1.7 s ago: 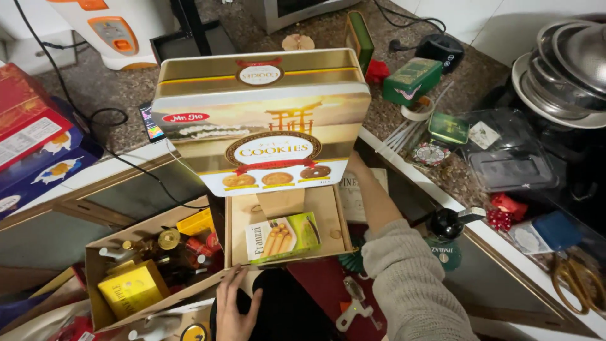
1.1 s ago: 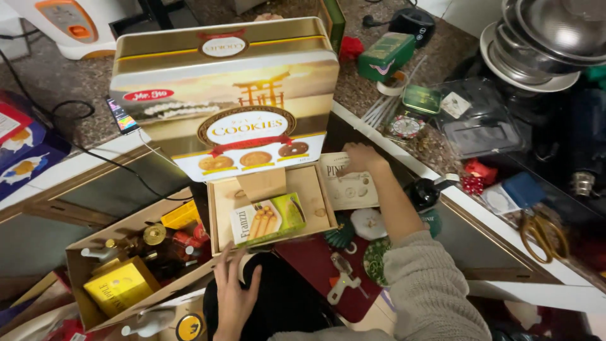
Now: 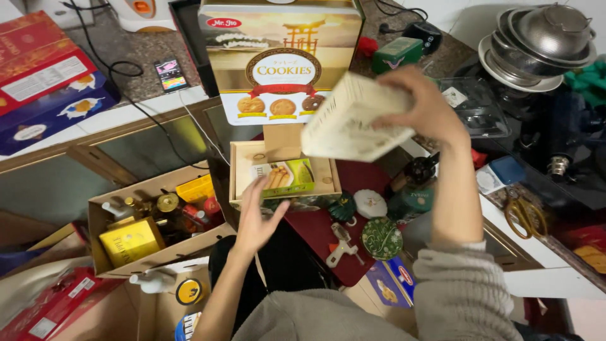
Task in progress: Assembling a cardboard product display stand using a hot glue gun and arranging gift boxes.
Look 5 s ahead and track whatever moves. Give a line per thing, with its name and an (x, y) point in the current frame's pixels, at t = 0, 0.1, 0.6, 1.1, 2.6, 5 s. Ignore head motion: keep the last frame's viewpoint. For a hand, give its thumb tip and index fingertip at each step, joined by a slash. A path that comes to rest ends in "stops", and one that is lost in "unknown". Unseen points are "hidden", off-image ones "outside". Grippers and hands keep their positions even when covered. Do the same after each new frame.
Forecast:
cream Pineapple box: (358, 120) (349, 106) (334, 106) (328, 114) (203, 176) (345, 154)
left hand: (290, 205)/(270, 177) (296, 188)/(277, 158) (301, 136)/(288, 116) (304, 141)/(279, 121) (187, 202)/(187, 201) outside
right hand: (375, 126)/(378, 83) (363, 111)/(369, 65) (345, 105)/(352, 66) (336, 115)/(345, 77) (299, 196)/(308, 161) (381, 230)/(381, 225)

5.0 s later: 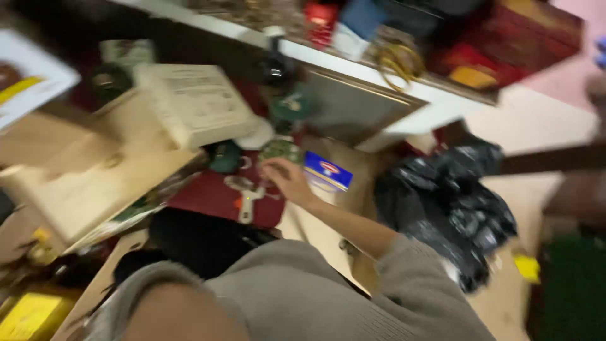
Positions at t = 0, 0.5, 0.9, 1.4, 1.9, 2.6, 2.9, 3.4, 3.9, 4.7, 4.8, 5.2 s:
small folding brown cardboard box: hidden hidden hidden hidden outside outside outside outside outside (96, 314) (95, 315) (85, 335)
left hand: (450, 293)/(472, 299) (202, 274)/(194, 253) outside outside outside outside outside outside outside outside outside outside
right hand: (265, 175)/(263, 168) (217, 193)/(211, 194) (102, 293)/(97, 295) outside outside outside outside outside outside (127, 277)/(137, 268) (123, 278)/(139, 272) (119, 301)/(131, 292)

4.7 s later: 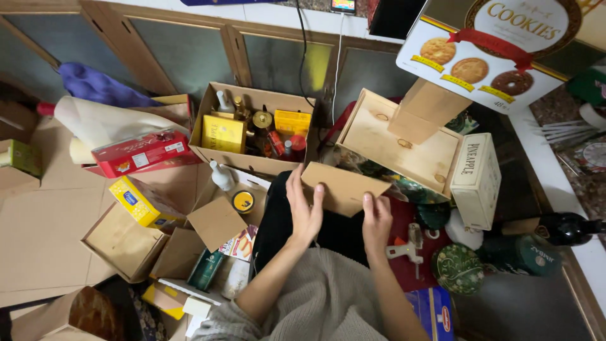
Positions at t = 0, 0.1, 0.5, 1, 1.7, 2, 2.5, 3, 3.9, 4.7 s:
small folding brown cardboard box: (345, 189) (343, 189) (329, 188) (332, 200) (344, 208) (345, 205) (343, 206) (338, 210) (338, 209) (341, 214)
left hand: (318, 187)/(299, 166) (317, 187)/(299, 167) (310, 193)/(289, 171) (309, 200)/(304, 214) (312, 185)/(317, 199) (323, 189)/(317, 179) (355, 229)/(323, 183) (334, 208)/(322, 185) (330, 207)/(323, 187) (335, 225)/(332, 186)
right hand: (366, 197)/(365, 198) (369, 195)/(365, 201) (351, 199)/(354, 203) (361, 204)/(369, 183) (375, 212)/(374, 202) (375, 209)/(368, 203) (348, 217)/(342, 212) (371, 218)/(375, 190) (345, 201)/(355, 182) (346, 221)/(353, 192)

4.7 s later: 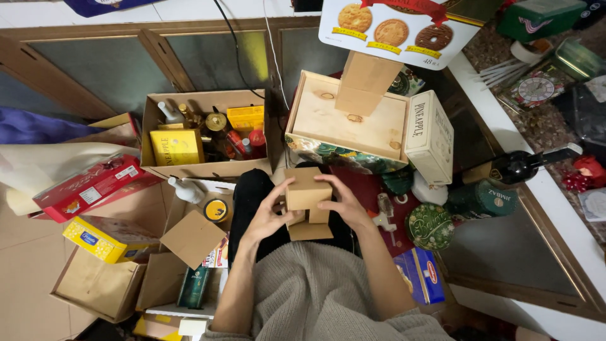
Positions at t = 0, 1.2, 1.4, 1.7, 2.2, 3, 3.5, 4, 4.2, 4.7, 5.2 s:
small folding brown cardboard box: (308, 201) (293, 178) (294, 180) (296, 176) (295, 178) (324, 206) (322, 208) (320, 210) (318, 210) (322, 204) (312, 188)
left hand: (304, 212)/(293, 175) (275, 191)/(264, 185) (271, 190)/(264, 186) (290, 192)/(263, 181) (296, 218)/(260, 189) (322, 238)/(307, 184) (318, 219)/(304, 182) (318, 221)/(325, 195) (317, 221)/(322, 195) (326, 221)/(305, 172) (311, 201)/(288, 156)
right hand: (314, 206)/(315, 176) (308, 184)/(313, 159) (307, 186)/(312, 161) (308, 190)/(318, 160) (339, 183)/(317, 168) (333, 235)/(341, 184) (328, 235)/(339, 183) (325, 236)/(325, 198) (324, 235)/(324, 198) (327, 206)/(343, 175) (326, 184)/(327, 159)

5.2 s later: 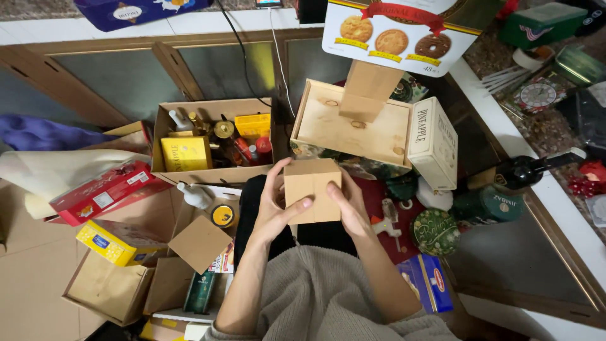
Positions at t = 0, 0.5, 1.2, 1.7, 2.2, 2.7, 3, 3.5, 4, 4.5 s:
small folding brown cardboard box: (312, 190) (312, 194) (311, 193) (298, 194) (268, 201) (246, 224) stops
small white tape roll: (405, 204) (405, 204) (405, 204) (436, 200) (290, 192) (250, 219) (251, 221) (252, 225) stops
left hand: (312, 203)/(289, 160) (314, 202)/(288, 161) (321, 210)/(283, 174) (310, 211)/(268, 173) (282, 210)/(246, 186) (258, 226)/(232, 212) (257, 233)/(244, 215) (255, 228)/(251, 227) (251, 230)/(249, 228) (249, 230)/(249, 227)
right hand: (326, 186)/(328, 162) (332, 189)/(332, 166) (409, 204)/(414, 203) (428, 196)/(434, 195) (293, 199)/(301, 186) (252, 225)/(257, 216) (256, 221)/(254, 216) (253, 225)/(248, 219) (252, 227)/(246, 224) (255, 227)/(249, 224)

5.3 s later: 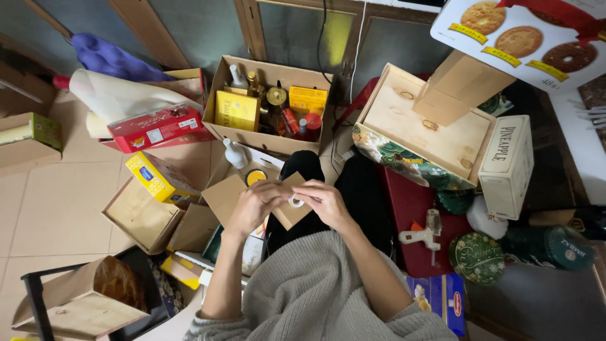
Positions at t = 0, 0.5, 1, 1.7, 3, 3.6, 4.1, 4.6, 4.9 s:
small folding brown cardboard box: (291, 202) (291, 200) (293, 198) (293, 197) (298, 169) (305, 170) (298, 171) (302, 173) (304, 178)
small white tape roll: (296, 200) (301, 194) (314, 208) (309, 214) (317, 189) (329, 189) (330, 189) (329, 193) (330, 198)
left hand: (287, 199)/(290, 198) (282, 189)/(277, 188) (284, 193)/(278, 191) (285, 191)/(284, 187) (312, 196)/(281, 162) (318, 197)/(286, 164) (289, 178)/(278, 170) (276, 177)/(272, 168) (270, 176)/(283, 167)
right hand: (298, 195)/(294, 189) (294, 205)/(302, 199) (306, 213)/(310, 221) (304, 212)/(306, 220) (319, 192)/(312, 199) (329, 193)/(323, 198) (333, 193)/(329, 194) (329, 195)/(325, 202) (328, 196)/(327, 203)

